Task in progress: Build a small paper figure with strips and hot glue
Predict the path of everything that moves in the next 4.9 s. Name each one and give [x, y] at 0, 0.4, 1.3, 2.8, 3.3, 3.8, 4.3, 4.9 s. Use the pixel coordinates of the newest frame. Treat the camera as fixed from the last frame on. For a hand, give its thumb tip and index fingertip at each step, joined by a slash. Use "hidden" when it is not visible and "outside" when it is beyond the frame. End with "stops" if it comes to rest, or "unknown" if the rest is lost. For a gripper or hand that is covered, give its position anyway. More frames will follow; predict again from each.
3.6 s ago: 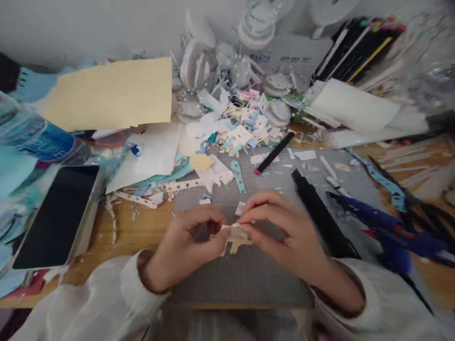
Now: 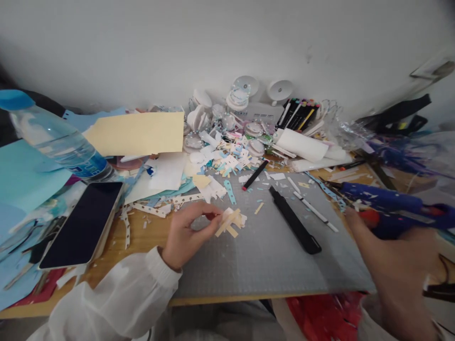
blue hot glue gun: [395, 207] [295, 194] [280, 209] [284, 208] [342, 220] [338, 223] stops
left hand: [221, 217]/[223, 216] [221, 222]/[228, 218] [226, 232]/[235, 221] [224, 223]/[234, 216] [222, 220]/[228, 219] [223, 219]/[227, 219] [225, 221]/[227, 218] [228, 221]/[229, 224]
right hand: [350, 213]/[365, 218] [280, 202]/[291, 210] [269, 213]/[275, 210] [274, 210]/[280, 207] [332, 230]/[350, 236] unknown

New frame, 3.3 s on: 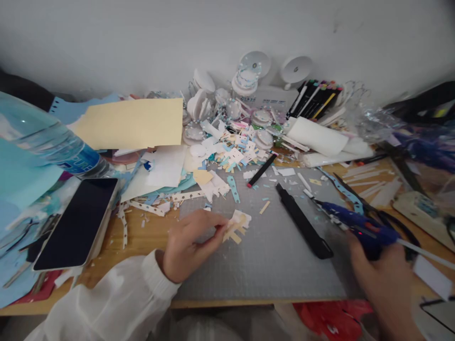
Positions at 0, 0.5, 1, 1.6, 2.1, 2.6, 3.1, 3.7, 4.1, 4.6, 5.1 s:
left hand: [224, 226]/[231, 226] [225, 225]/[230, 225] [228, 227]/[229, 224] [231, 225]/[232, 228] [231, 230]/[232, 235] [230, 230]/[232, 235] [228, 228]/[229, 233] [234, 226]/[234, 223] [234, 234]/[233, 231] [236, 235]/[238, 217] [234, 238]/[237, 219]

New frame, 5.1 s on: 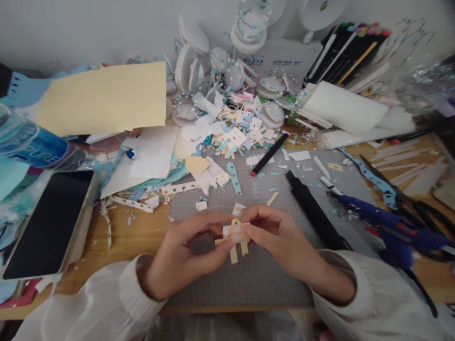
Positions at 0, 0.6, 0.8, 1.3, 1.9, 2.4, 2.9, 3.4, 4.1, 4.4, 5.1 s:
small paper figure of cream strips: [235, 237] [235, 237] [235, 238] [235, 238] [234, 236] [232, 231] [216, 265] [209, 288] [201, 281] [217, 262] [229, 282]
left hand: [231, 244]/[236, 221] [229, 242]/[240, 225] [230, 243]/[243, 230] [229, 244]/[239, 223] [228, 229]/[231, 230] [231, 233]/[226, 222] [213, 266]/[200, 248] [195, 271]/[195, 250] [197, 270]/[207, 262] [191, 256]/[203, 253] [215, 285]/[215, 266]
right hand: [238, 227]/[243, 230] [239, 227]/[242, 228] [238, 225]/[243, 228] [237, 226]/[242, 230] [237, 229]/[240, 234] [236, 226]/[239, 230] [285, 250]/[275, 244] [272, 241]/[278, 250] [226, 265]/[223, 241] [226, 257]/[226, 241] [240, 280]/[246, 272]

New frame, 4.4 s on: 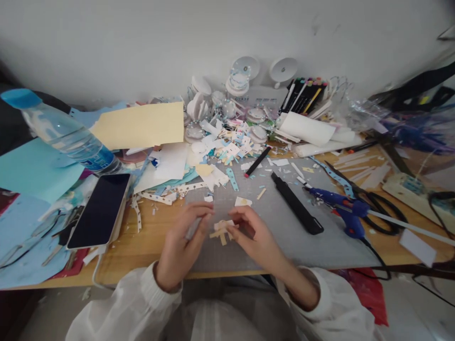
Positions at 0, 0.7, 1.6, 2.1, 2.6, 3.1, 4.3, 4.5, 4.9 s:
small white folded paper piece: [243, 202] [243, 202] [243, 204] [249, 210] [230, 245] [244, 223] [225, 224] [225, 224] [228, 221]
left hand: [207, 218]/[214, 216] [223, 231]/[222, 220] [218, 228]/[220, 219] [212, 236]/[216, 226] [222, 244]/[216, 230] [208, 235]/[205, 223] [208, 238]/[221, 225] [207, 236]/[220, 226] [205, 242]/[221, 225]
right hand: [229, 226]/[228, 216] [239, 231]/[242, 225] [246, 210]/[244, 205] [263, 215]/[255, 209] [244, 256]/[241, 238] [250, 236]/[245, 223] [233, 226]/[224, 225] [232, 229]/[225, 226] [237, 228]/[232, 220]

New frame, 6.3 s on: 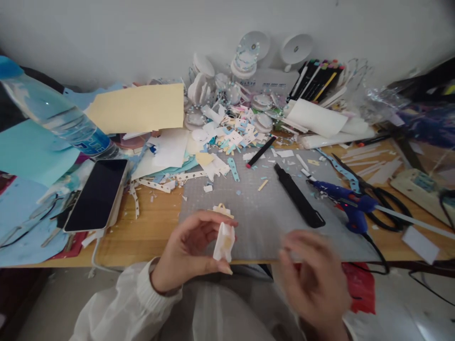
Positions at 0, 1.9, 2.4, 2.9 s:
small white folded paper piece: [225, 242] [221, 191] [223, 196] [224, 200]
blue hot glue gun: [347, 201] [375, 150] [291, 187] [288, 195]
left hand: [231, 275]/[226, 223] [225, 209]/[222, 181] [225, 216]/[227, 183] [227, 218]/[225, 187]
right hand: [287, 253]/[280, 242] [305, 165]/[330, 159] [270, 184]/[277, 184] [269, 194]/[273, 189]

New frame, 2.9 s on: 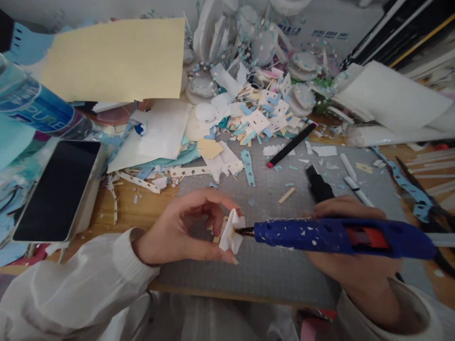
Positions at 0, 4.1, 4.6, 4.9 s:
small white folded paper piece: [232, 232] [229, 226] [221, 225] [220, 232]
blue hot glue gun: [340, 237] [352, 244] [403, 247] [423, 248]
left hand: [234, 265]/[237, 212] [233, 259]/[232, 207] [224, 254]/[220, 204] [223, 272]/[221, 212]

